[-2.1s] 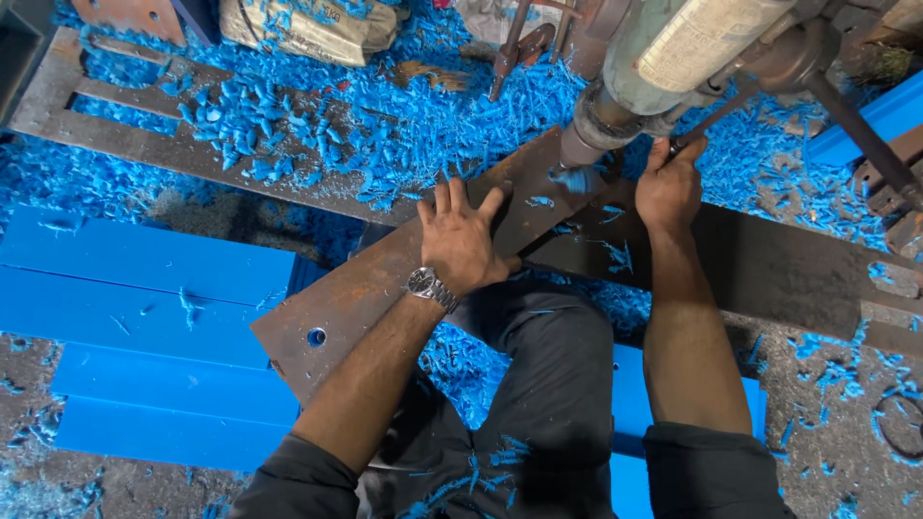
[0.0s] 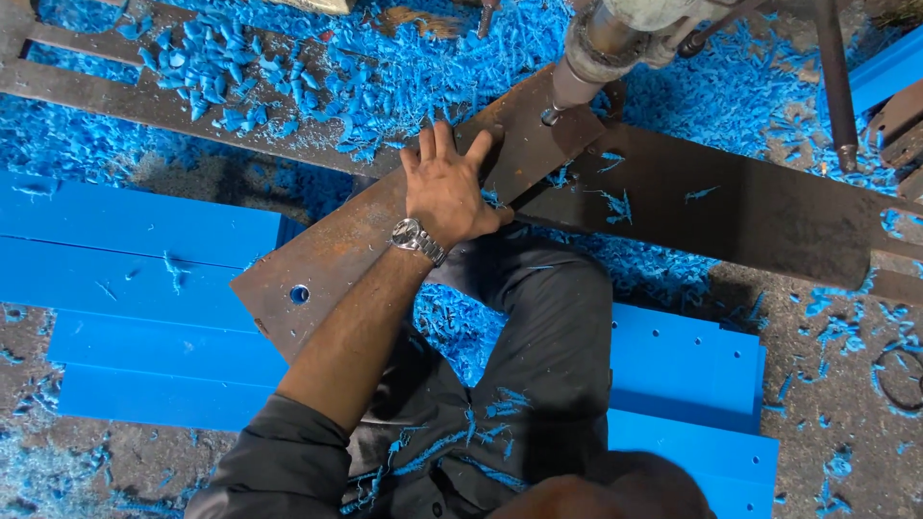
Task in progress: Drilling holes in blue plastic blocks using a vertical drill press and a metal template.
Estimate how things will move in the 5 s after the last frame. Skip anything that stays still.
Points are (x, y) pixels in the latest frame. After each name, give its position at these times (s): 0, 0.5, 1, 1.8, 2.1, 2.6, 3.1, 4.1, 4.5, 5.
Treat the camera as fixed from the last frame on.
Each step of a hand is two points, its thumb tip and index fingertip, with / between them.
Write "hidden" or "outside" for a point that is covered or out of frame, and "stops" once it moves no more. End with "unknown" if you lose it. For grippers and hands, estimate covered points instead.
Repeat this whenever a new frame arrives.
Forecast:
drill press feed handle: (822, 22) (818, 24) (812, 30) (798, 33) (789, 39) (785, 36) (792, 32) (788, 44) (792, 38) (798, 36)

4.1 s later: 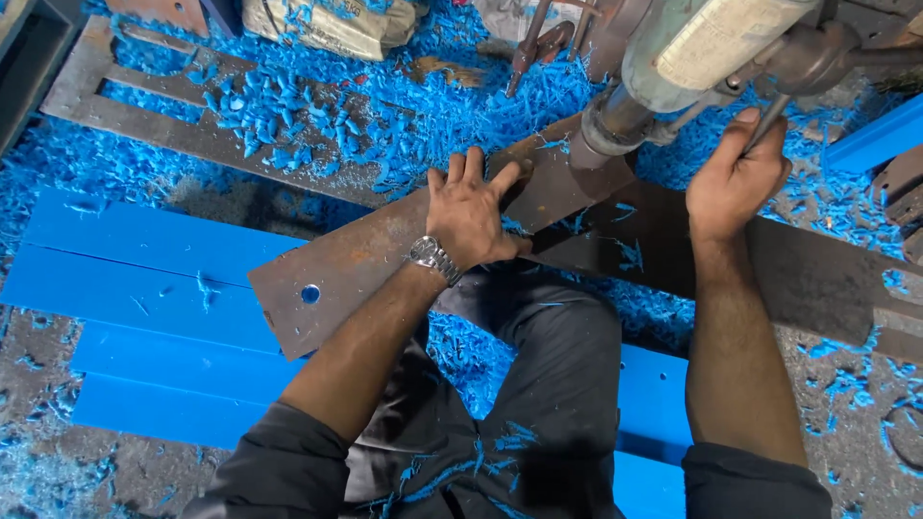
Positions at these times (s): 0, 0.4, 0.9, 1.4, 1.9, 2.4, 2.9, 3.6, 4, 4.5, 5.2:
rusty metal template plate: (424, 234) (424, 227) (422, 228) (423, 218) (419, 217) (420, 217) (429, 253) (433, 254) (434, 251) (436, 258) (444, 254)
dark metal rod: hidden hidden hidden hidden hidden hidden hidden hidden hidden (513, 290) (545, 358)
left hand: (525, 250)/(521, 165) (524, 247)/(519, 162) (521, 247)/(515, 161) (515, 249)/(516, 162) (512, 248)/(515, 163) (515, 249)/(520, 163) (533, 260)/(517, 180) (535, 259)/(517, 177) (534, 258)/(522, 175) (539, 265)/(522, 184) (538, 377)/(543, 377)
right hand: (751, 108)/(739, 128) (752, 122)/(740, 146) (764, 128)/(765, 164) (744, 162)/(782, 176) outside outside (585, 190)/(611, 174) (486, 265)/(493, 242) (515, 239)/(501, 225) (506, 316)/(509, 306) (508, 453)/(514, 440)

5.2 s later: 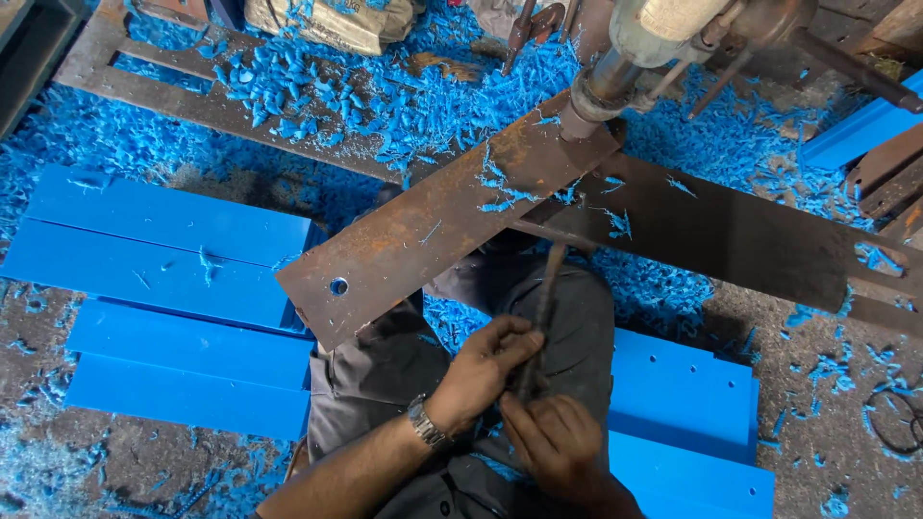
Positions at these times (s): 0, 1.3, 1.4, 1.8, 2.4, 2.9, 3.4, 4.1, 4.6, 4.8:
rusty metal template plate: (447, 216) (447, 216) (447, 216) (447, 216) (435, 226) (431, 226) (432, 209) stops
dark metal rod: (541, 320) (531, 158) (528, 161) (530, 168) (528, 180) (532, 181) (543, 168) (537, 173) stops
drill press chuck: (581, 117) (581, 117) (581, 117) (581, 117) (597, 119) (597, 113) (605, 107) (597, 106) stops
left hand: (534, 338)/(539, 340) (513, 181)/(503, 160) (511, 183)/(503, 165) (514, 197)/(501, 174) (528, 240)/(516, 160) (529, 246)/(519, 165) (542, 208)/(539, 158) (525, 200)/(536, 161) stops
right hand: (503, 413)/(510, 398) (466, 381)/(469, 365) (462, 383)/(465, 366) (490, 362)/(492, 350) (557, 108)/(610, 97) (566, 112)/(581, 103) (572, 138)/(585, 111) (575, 127)/(590, 107) (566, 110)/(583, 107) (574, 133)/(590, 105)

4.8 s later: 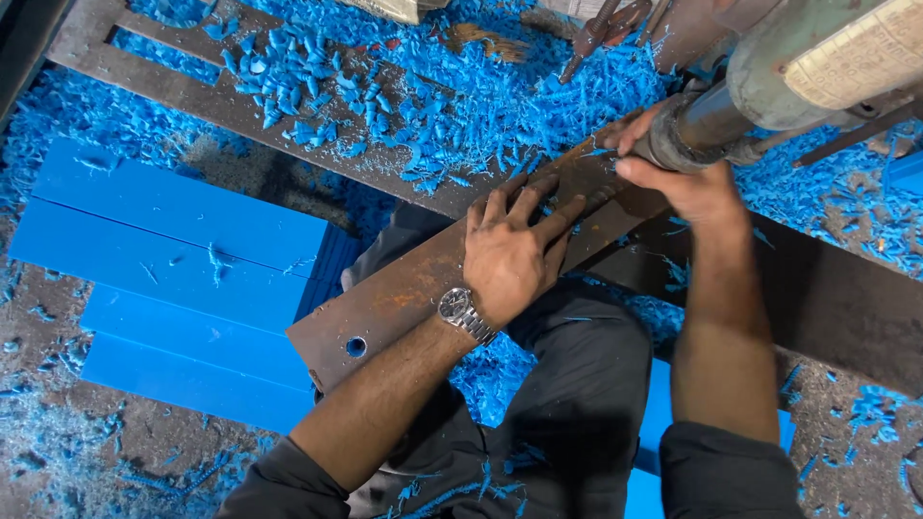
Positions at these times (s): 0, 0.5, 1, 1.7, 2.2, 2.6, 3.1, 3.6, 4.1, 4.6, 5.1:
left hand: (567, 236)/(584, 197) (564, 237)/(568, 195) (573, 238)/(576, 194) (570, 243)/(572, 201) (568, 237)/(569, 197) (565, 238)/(566, 201) (570, 243)/(574, 204) (570, 244)/(574, 205) (570, 245)/(575, 205) (570, 241)/(572, 203) (568, 242)/(558, 216)
right hand: (626, 160)/(648, 128) (618, 129)/(645, 127) (634, 174)/(648, 147) (630, 183)/(643, 146) (628, 160)/(645, 126) (621, 132)/(651, 125) (618, 175)/(639, 150) (641, 195)/(647, 155) (631, 149)/(657, 127) (627, 133)/(661, 124) (634, 177)/(643, 142)

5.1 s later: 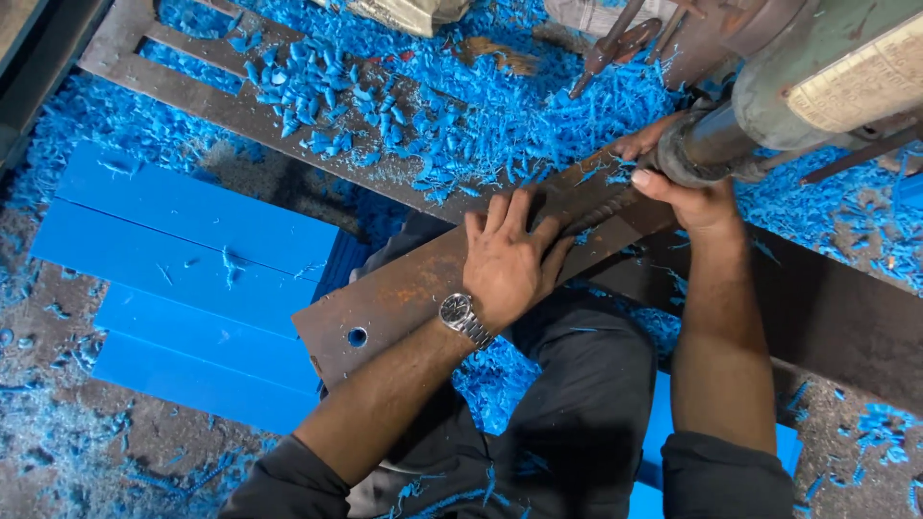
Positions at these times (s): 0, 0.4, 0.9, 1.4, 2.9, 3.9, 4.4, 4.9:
left hand: (567, 245)/(558, 220) (547, 237)/(537, 222) (567, 244)/(570, 213) (588, 282)/(575, 179) (570, 295)/(579, 190) (565, 263)/(558, 232) (548, 252)/(554, 229) (551, 258)/(557, 212)
right hand: (634, 184)/(644, 151) (631, 174)/(641, 141) (629, 168)/(640, 142) (623, 150)/(649, 140) (632, 202)/(636, 161) (638, 198)/(640, 157) (639, 193)/(647, 159) (629, 157)/(644, 149)

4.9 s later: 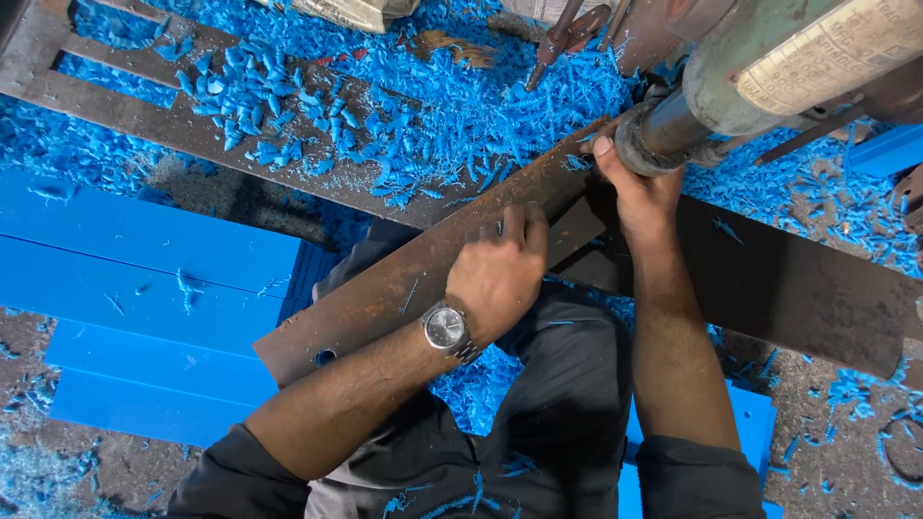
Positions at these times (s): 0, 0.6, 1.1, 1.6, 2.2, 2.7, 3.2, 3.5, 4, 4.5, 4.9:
dark metal rod: (555, 209) (558, 205) (556, 206) (557, 203) (559, 207) (559, 208) (582, 252) (602, 269) (563, 216) (562, 222) (571, 218)
left hand: (524, 254)/(526, 205) (531, 260)/(533, 198) (535, 260)/(532, 197) (530, 255)/(535, 195) (534, 256)/(535, 199) (529, 249)/(531, 203) (566, 254)/(560, 245) (583, 289)/(580, 271) (551, 232)/(532, 237) (545, 235)/(526, 242) (541, 247)/(539, 241)
right hand: (598, 142)/(613, 132) (599, 155)/(625, 129) (598, 130)/(619, 127) (583, 153)/(604, 131) (591, 159)/(612, 137) (616, 189)/(621, 149) (606, 174)/(624, 141) (598, 179)/(604, 150) (596, 170)/(605, 141) (596, 172)/(605, 143) (606, 129)/(629, 122)

